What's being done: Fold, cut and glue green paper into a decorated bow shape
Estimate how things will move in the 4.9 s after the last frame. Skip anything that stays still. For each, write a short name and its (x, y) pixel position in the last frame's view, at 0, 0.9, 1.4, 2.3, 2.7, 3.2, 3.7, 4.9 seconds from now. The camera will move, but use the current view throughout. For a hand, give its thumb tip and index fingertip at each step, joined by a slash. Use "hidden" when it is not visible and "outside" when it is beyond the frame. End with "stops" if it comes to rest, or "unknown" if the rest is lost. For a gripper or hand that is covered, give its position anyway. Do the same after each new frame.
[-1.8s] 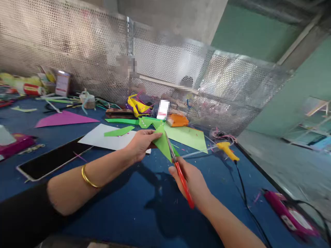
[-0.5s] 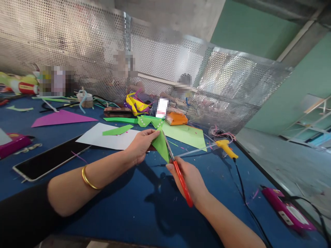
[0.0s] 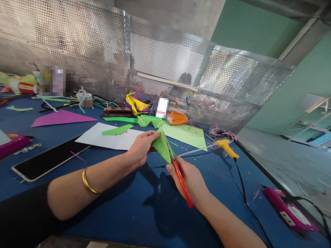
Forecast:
scissors with red and yellow handles: (176, 165) (177, 165) (174, 171) (171, 182) stops
folded green paper triangle: (162, 144) (162, 147) (158, 141) (169, 150) (169, 152) (170, 149) (171, 151) (175, 147)
left hand: (163, 133)/(161, 137) (165, 136)/(162, 140) (157, 127)/(160, 133) (171, 139)/(169, 141) (172, 138)/(172, 144) (171, 137)/(170, 141) (171, 138)/(171, 141) (176, 149)/(177, 148)

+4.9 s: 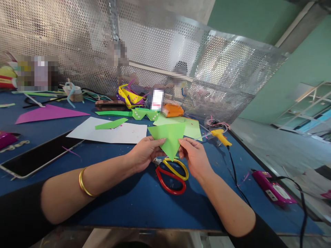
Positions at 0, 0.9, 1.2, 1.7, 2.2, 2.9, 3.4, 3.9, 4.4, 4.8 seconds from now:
folded green paper triangle: (169, 138) (171, 136) (171, 137) (169, 139) (168, 138) (172, 134) (156, 119) (152, 117) (155, 122) (162, 149)
thin green paper strip: (167, 152) (167, 152) (167, 152) (167, 152) (167, 152) (167, 152) (167, 152) (155, 151) (172, 139) (178, 136)
left hand: (170, 139)/(171, 138) (162, 125)/(171, 132) (158, 121)/(173, 128) (164, 132)/(167, 133) (161, 130)/(166, 130) (167, 131)/(171, 134) (152, 123)/(152, 125) (150, 121)/(148, 122) (154, 125)/(152, 129) (150, 132)/(149, 129)
right hand: (179, 139)/(182, 149) (174, 142)/(174, 147) (175, 141)/(176, 150) (173, 142)/(175, 152) (172, 143)/(173, 152) (175, 141)/(176, 150) (172, 147)/(172, 147) (168, 153)/(170, 155) (179, 143)/(179, 144) (180, 136)/(181, 138)

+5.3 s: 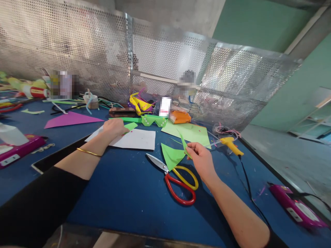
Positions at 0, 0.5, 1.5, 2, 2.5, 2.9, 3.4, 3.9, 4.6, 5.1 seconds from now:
folded green paper triangle: (171, 156) (171, 156) (171, 156) (171, 156) (171, 156) (171, 156) (171, 156) (171, 156) (172, 155) (189, 139)
long green paper scrap: (129, 127) (159, 128) (180, 149) (179, 158) (180, 157) (175, 151) (111, 104) (100, 121) stops
thin green paper strip: (184, 145) (181, 138) (176, 142) hidden hidden hidden hidden hidden hidden hidden
left hand: (130, 133)/(124, 131) (156, 130)/(156, 128) (177, 155)/(167, 160) (181, 168)/(177, 164) (173, 161)/(174, 164) (168, 154)/(170, 155) (110, 111)/(107, 112) (106, 116)/(95, 120) (161, 160)/(162, 162) (163, 171)/(164, 167)
right hand: (185, 147)/(186, 148) (185, 147)/(186, 145) (181, 151)/(187, 139) (186, 148)/(185, 151) (188, 149)/(187, 140) (184, 148)/(182, 149) (186, 149)/(186, 147) (183, 152)/(183, 149) (187, 160)/(181, 157) (198, 144)/(196, 146)

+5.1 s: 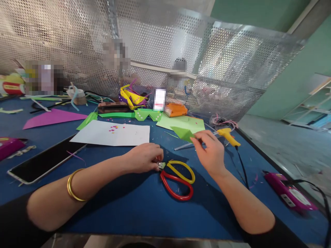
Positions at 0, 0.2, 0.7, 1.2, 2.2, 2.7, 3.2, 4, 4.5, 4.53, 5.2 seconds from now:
scissors with red and yellow handles: (171, 175) (169, 176) (180, 172) (186, 150) stops
folded green paper triangle: (184, 134) (194, 128) (205, 125) (215, 123) (163, 177) (164, 169) stops
left hand: (158, 167)/(159, 164) (155, 172)/(158, 164) (166, 166)/(169, 165) (177, 149)/(178, 146) (157, 190)/(156, 197) (155, 183)/(151, 193) (157, 185)/(152, 194) (156, 183)/(150, 191) (156, 183)/(149, 191) (156, 183)/(149, 191) (157, 200)/(156, 203)
right hand: (193, 138)/(192, 140) (201, 133)/(202, 137) (206, 130)/(206, 134) (204, 131)/(201, 134) (174, 191)/(169, 192) (171, 187)/(170, 191) (171, 188)/(171, 193) (171, 188)/(176, 196) (170, 188)/(176, 196) (170, 188)/(176, 196) (173, 189)/(176, 189)

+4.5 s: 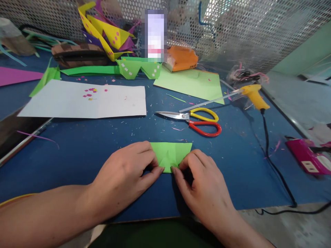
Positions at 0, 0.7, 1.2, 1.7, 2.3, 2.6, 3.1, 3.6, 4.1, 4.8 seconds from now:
scissors with red and yellow handles: (193, 120) (193, 120) (193, 120) (193, 120) (193, 120) (193, 120) (193, 120) (193, 120) (193, 120) (184, 122)
folded green paper triangle: (169, 156) (167, 155) (166, 155) (165, 144) (166, 93) (151, 92) (154, 105) (153, 107) (144, 104) (127, 84)
left hand: (158, 164)/(150, 173) (161, 183)/(160, 183) (164, 184)/(158, 181) (156, 157)/(155, 155) (154, 107)/(140, 126) (154, 110)/(149, 117) (153, 122)/(153, 125) (155, 123)/(154, 125) (152, 120)/(151, 122) (138, 104)/(140, 110)
right hand: (177, 166)/(184, 175) (180, 167)/(183, 168) (178, 175)/(174, 174) (175, 159)/(170, 156) (182, 111)/(175, 110) (173, 114)/(165, 106) (152, 121)/(155, 123) (155, 122)/(156, 126) (173, 120)/(171, 122) (193, 126)/(177, 108)

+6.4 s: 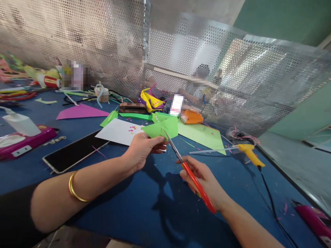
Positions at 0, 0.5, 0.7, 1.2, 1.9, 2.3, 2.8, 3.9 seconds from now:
left hand: (167, 137)/(167, 139) (168, 139)/(167, 138) (168, 138)/(167, 137) (168, 138)/(168, 139) (167, 134)/(165, 134) stops
right hand: (177, 168)/(177, 168) (177, 170)/(177, 169) (176, 169)/(176, 169) (177, 170)/(177, 172) (176, 171)/(174, 174) (174, 172)/(173, 171) stops

